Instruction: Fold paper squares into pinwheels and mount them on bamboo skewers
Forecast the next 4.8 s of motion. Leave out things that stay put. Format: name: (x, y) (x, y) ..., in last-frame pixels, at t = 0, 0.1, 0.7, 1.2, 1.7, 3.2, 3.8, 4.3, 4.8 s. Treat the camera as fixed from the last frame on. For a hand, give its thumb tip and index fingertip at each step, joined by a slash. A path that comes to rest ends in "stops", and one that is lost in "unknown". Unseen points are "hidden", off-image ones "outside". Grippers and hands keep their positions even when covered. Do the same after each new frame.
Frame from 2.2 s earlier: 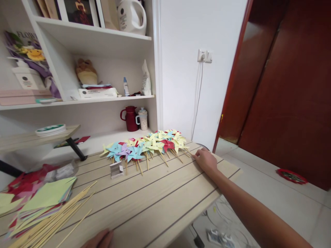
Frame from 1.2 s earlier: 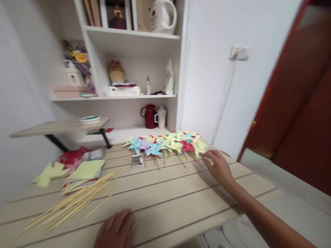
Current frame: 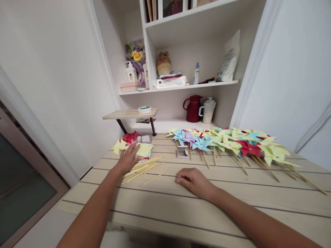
yellow paper square: (144, 149) (144, 149) (144, 149) (147, 148) hidden (206, 146) (200, 154) (197, 161) (195, 161)
right hand: (177, 180)/(178, 185) (177, 180)/(179, 185) (178, 181)/(179, 186) (180, 183)/(179, 187) (181, 184)/(179, 187) (207, 145)/(207, 141) (202, 151)/(201, 148) (197, 158)/(196, 153) (200, 154)/(200, 148)

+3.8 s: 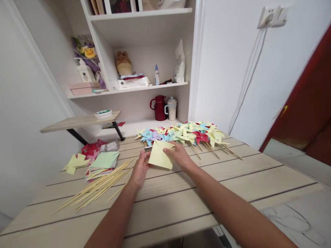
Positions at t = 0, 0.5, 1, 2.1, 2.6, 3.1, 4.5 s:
yellow paper square: (161, 154) (158, 162) (156, 162) (146, 151) (146, 152) (146, 150) (152, 153)
left hand: (143, 150)/(154, 151) (152, 157)/(155, 157) (150, 154)/(153, 154) (139, 151)/(144, 147) (135, 150)/(143, 145) (138, 150)/(144, 146) (156, 158)/(156, 153)
right hand: (164, 150)/(163, 147) (159, 158)/(158, 153) (161, 154)/(162, 148) (164, 149)/(162, 142) (156, 162)/(148, 157) (154, 159)/(153, 160) (159, 154)/(160, 152)

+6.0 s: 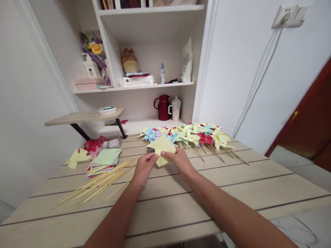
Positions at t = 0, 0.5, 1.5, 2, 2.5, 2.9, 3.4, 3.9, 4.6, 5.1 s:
yellow paper square: (162, 148) (159, 150) (159, 155) (153, 154) (152, 154) (153, 153) (154, 153) (152, 150) stops
left hand: (159, 156)/(160, 153) (157, 154)/(157, 156) (158, 156)/(158, 157) (151, 154)/(151, 154) (151, 154)/(151, 154) (154, 155)/(154, 156) (153, 154)/(153, 154) (152, 153)/(151, 154) (153, 154)/(152, 154) (155, 154)/(153, 154)
right hand: (161, 153)/(162, 150) (164, 148)/(163, 148) (160, 154)/(160, 153) (163, 157)/(162, 150) (159, 165)/(156, 158) (158, 160)/(157, 161) (160, 160)/(155, 155) (157, 158)/(157, 161) (160, 155)/(162, 160) (159, 156)/(162, 160)

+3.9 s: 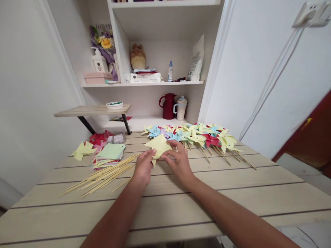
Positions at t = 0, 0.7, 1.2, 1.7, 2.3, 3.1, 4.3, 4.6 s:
yellow paper square: (158, 147) (159, 147) (159, 147) (159, 147) (159, 147) (159, 147) (165, 155) (171, 149)
left hand: (158, 150)/(157, 151) (159, 151)/(157, 151) (161, 151)/(158, 151) (162, 152)/(161, 150) (161, 152)/(159, 150) (162, 152)/(159, 150) (166, 155)/(164, 150) (156, 145)/(154, 142)
right hand: (162, 155)/(162, 158) (166, 153)/(167, 157) (165, 153)/(167, 158) (163, 153)/(166, 155) (166, 153)/(166, 155) (163, 155)/(166, 157) (167, 154)/(167, 154) (170, 148)/(169, 147)

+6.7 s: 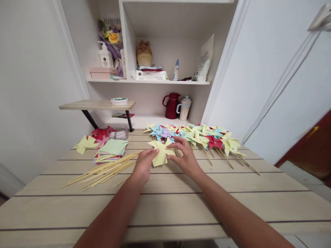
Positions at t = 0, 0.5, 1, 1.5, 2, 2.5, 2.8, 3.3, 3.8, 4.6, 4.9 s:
yellow paper square: (161, 152) (160, 149) (162, 149) (161, 148) (164, 149) (165, 148) (165, 148) (167, 146) (169, 147) (169, 149) (167, 151)
left hand: (161, 150)/(160, 150) (161, 150)/(158, 149) (163, 150)/(161, 149) (162, 149)/(160, 148) (166, 151)/(164, 150) (167, 151)/(166, 152) (168, 151)/(166, 151) (166, 149)/(166, 151) (166, 150)/(165, 145) (169, 152)/(169, 151) (169, 151)/(167, 152)
right hand: (168, 155)/(167, 149) (162, 158)/(162, 158) (166, 154)/(167, 157) (167, 152)/(167, 154) (167, 151)/(170, 154) (168, 150)/(171, 154) (169, 150)/(171, 154) (168, 150)/(171, 140) (170, 151)/(172, 153) (169, 152)/(169, 150) (170, 150)/(172, 152)

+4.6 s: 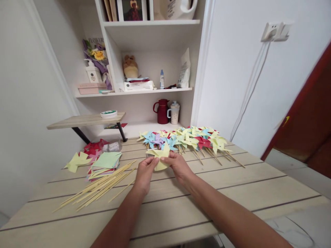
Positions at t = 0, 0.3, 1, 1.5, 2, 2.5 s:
yellow paper square: (160, 156) (159, 158) (161, 160) (157, 160) (152, 159) (148, 159)
left hand: (160, 159)/(161, 158) (160, 159)/(160, 159) (161, 160)/(161, 161) (157, 158)/(156, 158) (152, 157)/(152, 157) (148, 156)/(147, 157)
right hand: (160, 159)/(161, 158) (161, 157)/(164, 159) (161, 156)/(162, 158) (164, 153)/(165, 156) (162, 163)/(161, 163) (162, 163)/(158, 158)

